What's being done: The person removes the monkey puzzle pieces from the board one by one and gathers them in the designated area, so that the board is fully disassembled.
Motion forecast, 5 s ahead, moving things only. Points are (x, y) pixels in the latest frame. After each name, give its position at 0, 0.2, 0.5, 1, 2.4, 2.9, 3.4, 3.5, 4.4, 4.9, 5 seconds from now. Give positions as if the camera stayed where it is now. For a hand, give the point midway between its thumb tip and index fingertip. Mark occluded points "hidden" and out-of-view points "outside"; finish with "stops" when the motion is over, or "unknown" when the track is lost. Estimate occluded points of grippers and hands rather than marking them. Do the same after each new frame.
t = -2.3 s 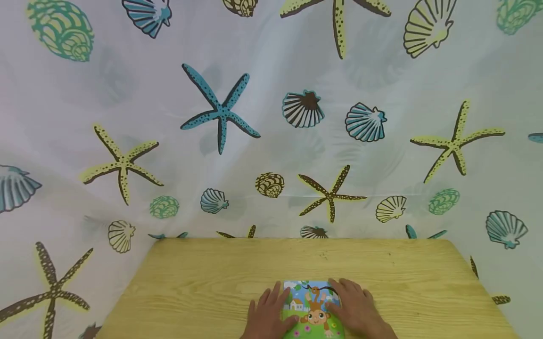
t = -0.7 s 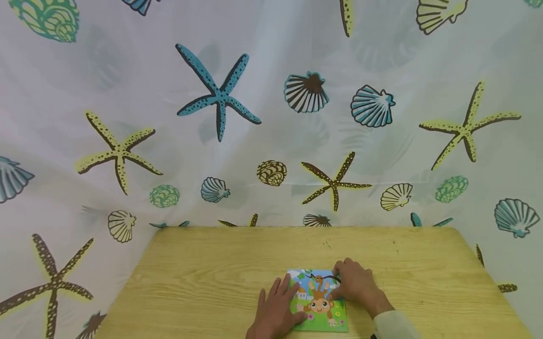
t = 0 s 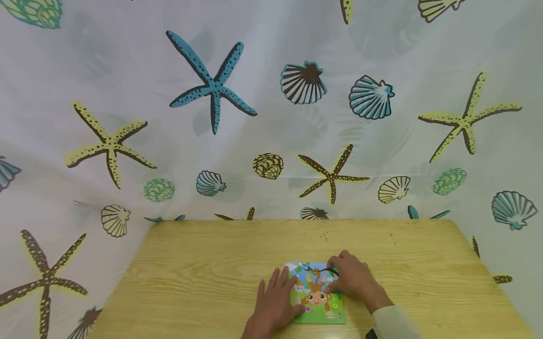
left hand: (285, 278) (289, 279) (295, 283) (298, 283) unknown

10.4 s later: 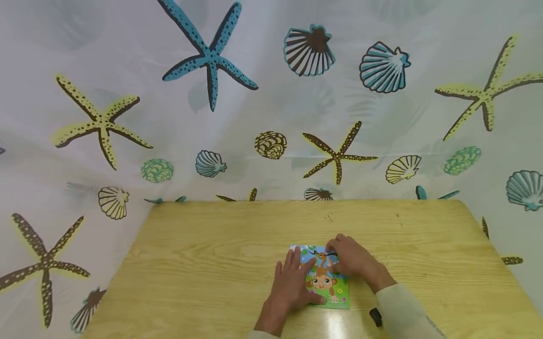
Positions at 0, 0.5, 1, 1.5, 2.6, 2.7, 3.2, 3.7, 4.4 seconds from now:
puzzle piece with branch and sky: (333, 257) (333, 257) (330, 256) (330, 256) (375, 259) (381, 259) (399, 257) (404, 257) (404, 257)
right hand: (308, 251) (305, 253) (306, 252) (307, 249) (343, 245) (348, 245) (364, 245) (333, 241) (303, 248)

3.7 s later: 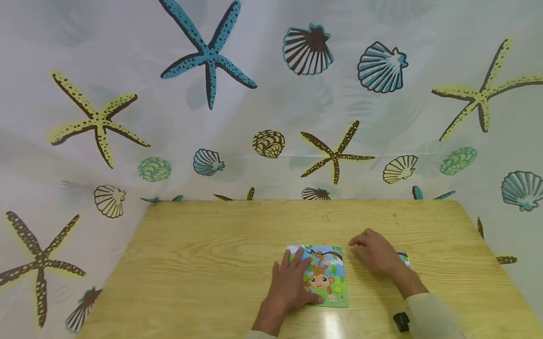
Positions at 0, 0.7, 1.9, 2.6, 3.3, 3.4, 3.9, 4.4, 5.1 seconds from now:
puzzle piece with monkey tail: (317, 255) (317, 255) (316, 252) (317, 251) (365, 250) (369, 251) stops
left hand: (299, 267) (297, 265) (296, 260) (294, 260) (294, 262) (294, 262) (289, 257) (287, 260) (284, 259)
right hand: (331, 240) (301, 248) (301, 242) (303, 246) (345, 237) (348, 238) (328, 240) (296, 244) (288, 244)

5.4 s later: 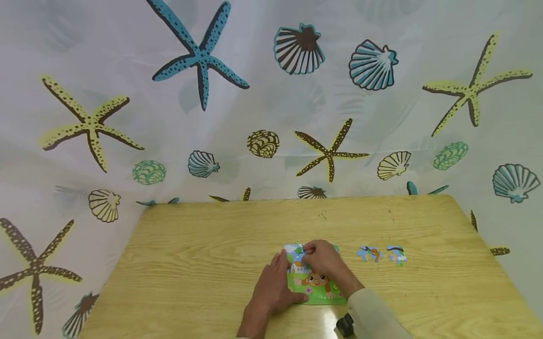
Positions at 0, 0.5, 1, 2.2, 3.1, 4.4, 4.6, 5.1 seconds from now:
puzzle piece with cloud and leaves: (298, 253) (296, 253) (295, 253) (348, 254) hidden (348, 253) stops
left hand: (280, 261) (279, 261) (279, 261) (281, 266) (281, 266) (289, 268) stops
right hand: (285, 246) (286, 241) (281, 242) (327, 238) (301, 260) (305, 259) (304, 264) (306, 270)

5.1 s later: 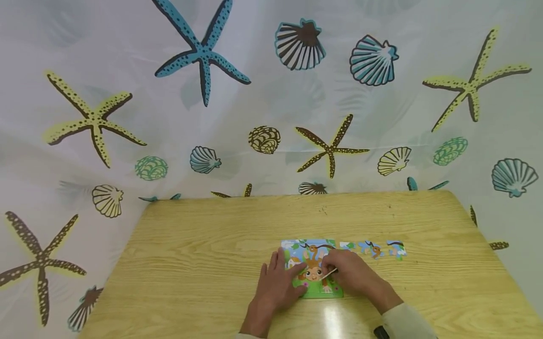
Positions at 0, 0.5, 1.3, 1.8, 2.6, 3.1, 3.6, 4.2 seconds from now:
puzzle piece with monkey ear: (329, 272) (372, 268) (392, 270) (405, 272) stops
puzzle piece with monkey face: (311, 266) (311, 266) (311, 266) (311, 266) (310, 264) (311, 263) (334, 271) (374, 272)
right hand: (307, 264) (344, 255) (349, 251) (290, 252) (288, 254) (287, 250) (311, 249) (345, 256)

